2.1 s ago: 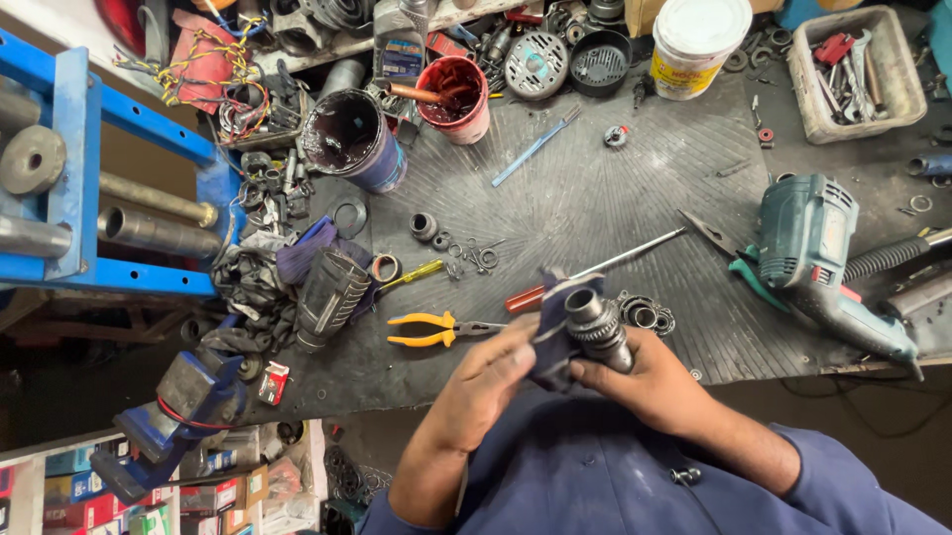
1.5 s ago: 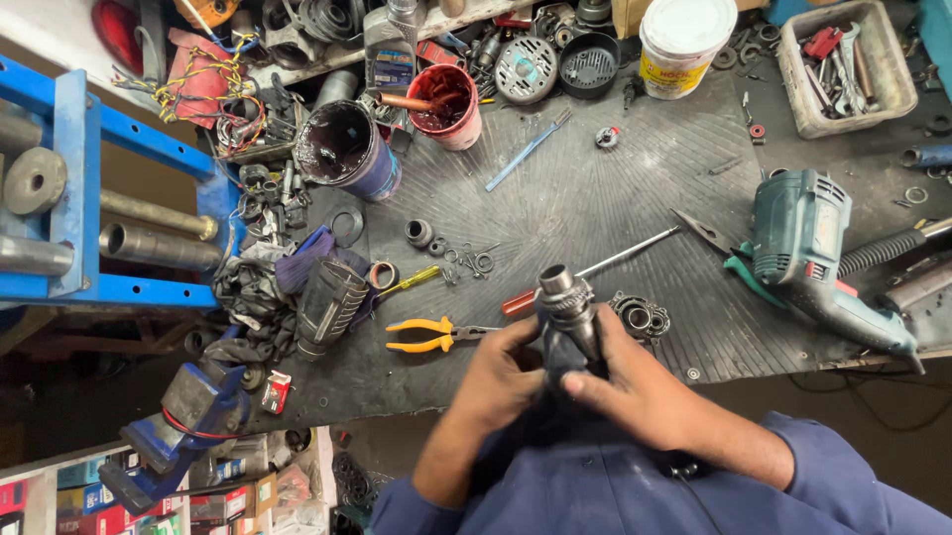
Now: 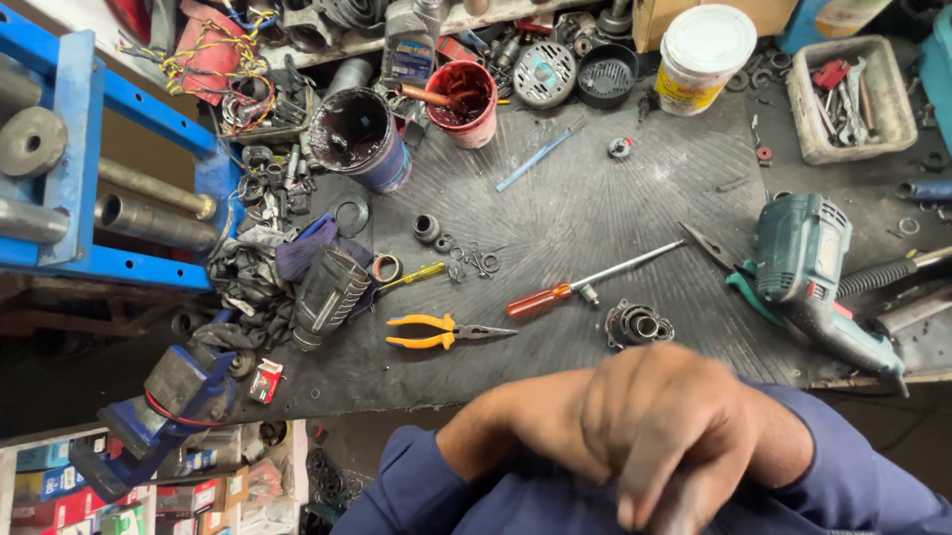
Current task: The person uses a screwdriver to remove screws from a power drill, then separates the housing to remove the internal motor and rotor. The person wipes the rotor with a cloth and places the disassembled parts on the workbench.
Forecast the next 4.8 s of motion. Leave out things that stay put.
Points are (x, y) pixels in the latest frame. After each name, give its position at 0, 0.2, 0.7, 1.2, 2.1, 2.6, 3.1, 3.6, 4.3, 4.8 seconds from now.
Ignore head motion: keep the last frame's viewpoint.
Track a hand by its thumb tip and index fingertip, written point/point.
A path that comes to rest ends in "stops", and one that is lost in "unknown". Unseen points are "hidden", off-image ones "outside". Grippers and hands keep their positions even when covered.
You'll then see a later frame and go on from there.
metal shaft with gear: hidden (617, 354) (637, 344) (655, 336) (639, 336) (626, 351) (635, 315) (644, 327) (519, 354) (536, 379)
dark blue cloth: hidden (608, 353) (610, 360) (611, 369) (611, 346) (583, 330) (587, 357) (534, 350) (471, 378) (446, 354)
left hand: (605, 489)/(614, 471) (631, 352)/(609, 342) (667, 474)/(668, 457) (620, 377)/(614, 318) (640, 368)/(614, 316) (592, 333)/(598, 312) (587, 368)/(576, 352) (553, 363)/(530, 307) (487, 379)/(486, 355) (440, 364)/(431, 315)
right hand: (684, 504)/(654, 473) (647, 314)/(643, 307) (721, 483)/(687, 451) (716, 259)/(682, 255) (699, 243)/(681, 238) (737, 300)/(679, 279) (725, 208)/(680, 226) (759, 208)/(713, 240) (548, 337)/(541, 301) (531, 404)/(527, 356)

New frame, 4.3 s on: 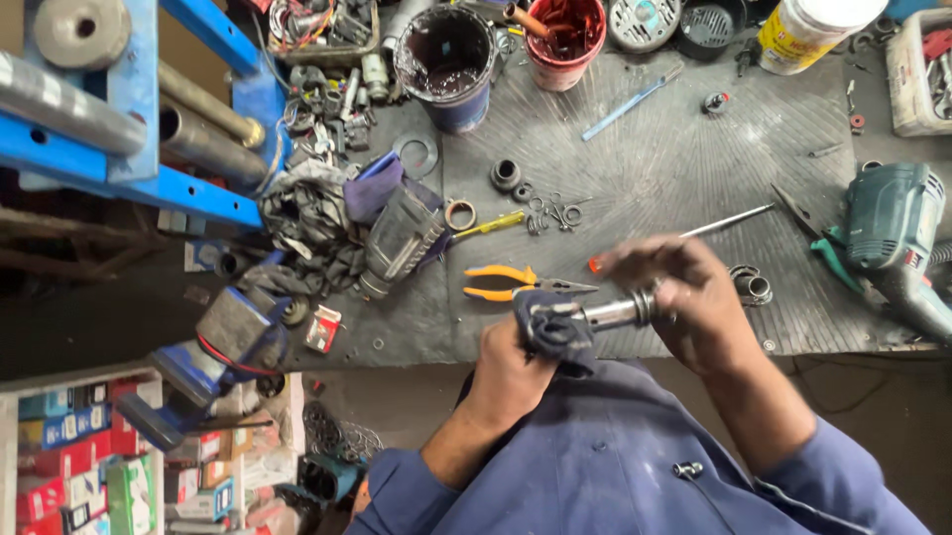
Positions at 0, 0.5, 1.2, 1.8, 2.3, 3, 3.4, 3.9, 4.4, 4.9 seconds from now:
metal shaft with gear: (613, 311) (607, 339) (588, 362) hidden hidden (587, 391) (570, 439) (588, 409) (580, 169) (590, 164)
dark blue cloth: (553, 333) (506, 309) (555, 350) (543, 409) (534, 423) (507, 292) (572, 338) (535, 311) (453, 316) (448, 299)
left hand: (570, 335)/(571, 311) (497, 320)/(494, 269) (557, 330)/(568, 337) (554, 390)/(566, 415) (540, 406)/(549, 439) (498, 309)/(519, 296) (557, 339)/(579, 348) (531, 342)/(542, 300) (467, 325)/(471, 302) (455, 334)/(460, 310)
right hand: (658, 294)/(640, 258) (604, 361)/(600, 314) (607, 361)/(596, 335) (625, 424)/(585, 381) (620, 453)/(589, 395) (595, 421)/(591, 367) (559, 456)/(565, 418) (586, 419)/(592, 377) (582, 183)/(579, 152) (537, 298)/(519, 274)

